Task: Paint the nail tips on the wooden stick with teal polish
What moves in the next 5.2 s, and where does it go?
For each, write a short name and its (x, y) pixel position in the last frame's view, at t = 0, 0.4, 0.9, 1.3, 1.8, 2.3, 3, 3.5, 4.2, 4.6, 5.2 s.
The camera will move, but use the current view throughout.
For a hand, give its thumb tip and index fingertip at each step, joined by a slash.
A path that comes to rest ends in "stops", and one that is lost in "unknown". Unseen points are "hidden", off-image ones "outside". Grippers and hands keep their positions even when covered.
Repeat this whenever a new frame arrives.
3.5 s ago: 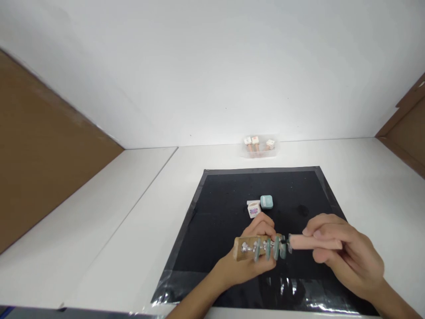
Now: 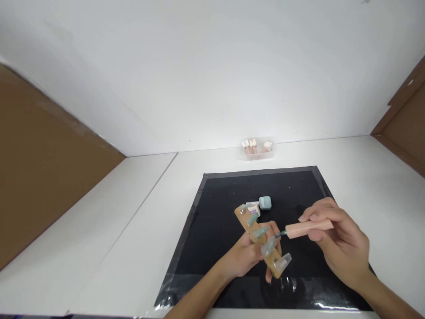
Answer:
wooden stick with nail tips: (260, 240) (262, 235) (263, 235) (256, 237) (254, 235) (252, 233) (253, 239) (255, 238) (259, 238) (261, 240) (264, 241)
nail polish brush with pink handle: (305, 229) (307, 232) (300, 227) (307, 224) (289, 228) (289, 231) (293, 236) (303, 225) (302, 228) (308, 238) (305, 241)
left hand: (274, 247)/(271, 248) (275, 240)/(275, 243) (277, 246)/(274, 244) (271, 244)/(270, 242) (271, 243)/(267, 240) (270, 239)/(265, 238) (273, 243)/(268, 242) (268, 246)/(268, 242) (275, 249)/(272, 244) (279, 252)/(273, 247) (284, 255)/(274, 249)
right hand: (309, 231)/(306, 226) (309, 235)/(305, 229) (307, 228)/(305, 225) (318, 210)/(310, 213) (295, 222)/(292, 226) (292, 223)/(293, 231) (291, 218)/(305, 244) (310, 219)/(306, 220) (307, 226)/(303, 230) (311, 231)/(307, 237) (306, 231)/(305, 242)

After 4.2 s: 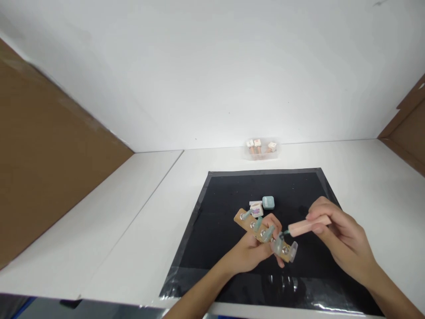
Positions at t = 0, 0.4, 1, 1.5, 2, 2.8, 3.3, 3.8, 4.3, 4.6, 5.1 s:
wooden stick with nail tips: (264, 235) (265, 236) (268, 238) (269, 240) (269, 239) (270, 234) (269, 235) (275, 238) stops
nail polish brush with pink handle: (305, 226) (311, 236) (308, 238) (308, 224) (304, 239) (315, 230) (312, 223) (308, 237) (313, 237) (311, 236) (317, 230)
left hand: (278, 246)/(276, 241) (282, 248)/(277, 244) (286, 253)/(277, 246) (283, 254)/(278, 248) (282, 253)/(278, 247) (284, 246)/(279, 242) (282, 242)/(279, 242) (284, 245)/(286, 244) (287, 242)/(289, 242) (287, 243)/(288, 243) (285, 242)/(287, 245)
right hand: (310, 225)/(306, 228) (314, 229)/(310, 235) (310, 229)/(307, 240) (308, 220)/(309, 232) (306, 229)/(306, 240) (323, 224)/(314, 228) (321, 226)/(312, 229) (321, 235)/(310, 235) (324, 234)/(313, 237) (321, 234)/(312, 237) (321, 224)/(315, 232)

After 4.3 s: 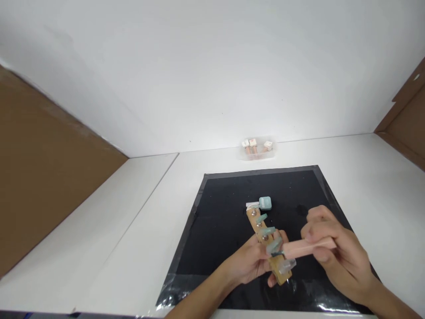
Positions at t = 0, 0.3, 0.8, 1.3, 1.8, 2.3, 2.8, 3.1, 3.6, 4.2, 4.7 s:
wooden stick with nail tips: (268, 245) (268, 244) (268, 246) (265, 246) (266, 249) (266, 253) (296, 257) (292, 249) (293, 250) (290, 252) (290, 252)
nail polish brush with pink handle: (304, 248) (302, 247) (309, 239) (303, 241) (302, 241) (309, 226) (326, 207) (331, 208) stops
left hand: (279, 251)/(283, 249) (279, 251)/(282, 249) (277, 251)/(281, 252) (273, 254)/(275, 251) (273, 256)/(274, 255) (274, 262)/(280, 259) (305, 272)/(303, 265) (304, 263)/(295, 260) (298, 258)/(286, 260) (244, 215)/(243, 217) (258, 228)/(259, 229)
right hand: (315, 246)/(304, 248) (312, 245)/(304, 247) (313, 233)/(308, 241) (312, 240)/(305, 245) (309, 232)/(308, 243) (316, 217)/(313, 227) (337, 193)/(330, 204) (342, 193)/(334, 204) (342, 194)/(335, 204) (336, 194)/(332, 202) (334, 193)/(332, 204)

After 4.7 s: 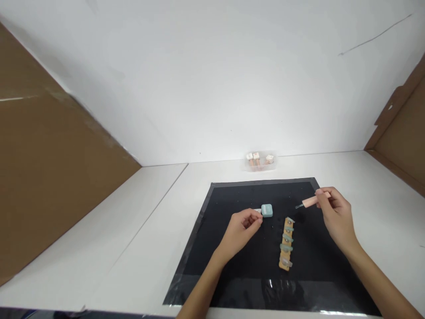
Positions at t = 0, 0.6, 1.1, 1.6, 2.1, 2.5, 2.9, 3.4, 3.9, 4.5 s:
wooden stick with nail tips: (287, 244) (287, 244) (288, 254) (289, 278) (294, 272) (291, 272) (294, 266) (297, 266) (298, 252) (299, 235)
nail polish brush with pink handle: (313, 200) (318, 200) (321, 202) (319, 203) (319, 204) (317, 205) (314, 207) (299, 226) (308, 222) (309, 216)
left hand: (261, 219)/(261, 221) (274, 240)/(285, 210) (278, 244)/(287, 214) (272, 271)/(279, 227) (277, 270)/(278, 234) (270, 278)/(272, 253) (284, 272)/(275, 247) (282, 253)/(280, 255) (283, 248)/(280, 246) (287, 231)/(282, 230)
right hand: (314, 189)/(315, 198) (321, 187)/(320, 197) (322, 188)/(321, 199) (321, 190)/(320, 199) (319, 192)/(320, 200) (318, 191)/(318, 202) (314, 195)/(313, 204) (298, 213)/(299, 224) (312, 210)/(306, 216) (315, 209)/(310, 215)

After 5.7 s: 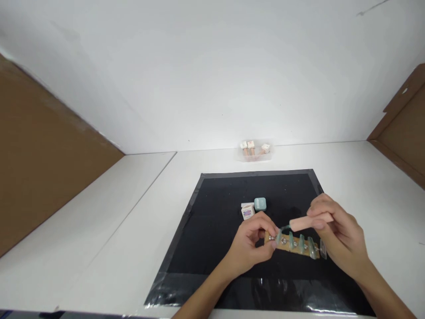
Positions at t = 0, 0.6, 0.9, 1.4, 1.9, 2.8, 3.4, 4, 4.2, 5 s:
nail polish brush with pink handle: (307, 222) (305, 226) (305, 227) (304, 221) (300, 224) (293, 223) (295, 219) (294, 229) (297, 218) (296, 223)
right hand: (312, 220)/(306, 223) (305, 217)/(303, 223) (304, 217)/(302, 225) (301, 216)/(302, 225) (303, 217)/(299, 221) (296, 224)/(295, 230) (299, 220)/(300, 226) (301, 224)/(300, 233) (302, 220)/(300, 229) (301, 217)/(302, 227)

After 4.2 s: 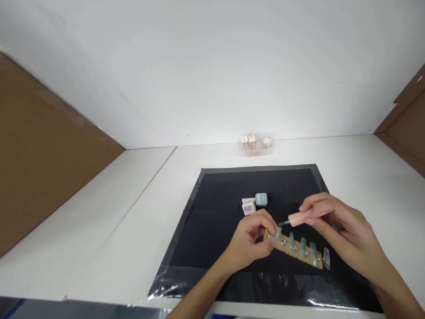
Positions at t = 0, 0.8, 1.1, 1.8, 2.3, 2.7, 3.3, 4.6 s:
wooden stick with nail tips: (294, 248) (295, 250) (293, 246) (282, 228) (283, 228) (300, 259) (307, 270) (309, 251)
nail polish brush with pink handle: (304, 216) (303, 222) (303, 224) (300, 222) (301, 230) (298, 225) (306, 221) (329, 195)
left hand: (281, 239)/(274, 240) (280, 239)/(273, 242) (279, 239)/(274, 242) (274, 235)/(280, 237) (275, 236)/(281, 238) (283, 242)/(274, 243) (284, 239)/(275, 241) (283, 254)/(282, 230)
right hand: (309, 219)/(307, 228) (308, 215)/(309, 226) (308, 217)/(308, 227) (306, 223)/(307, 234) (303, 224)/(302, 234) (304, 222)/(306, 231) (309, 217)/(311, 227) (330, 189)/(334, 196)

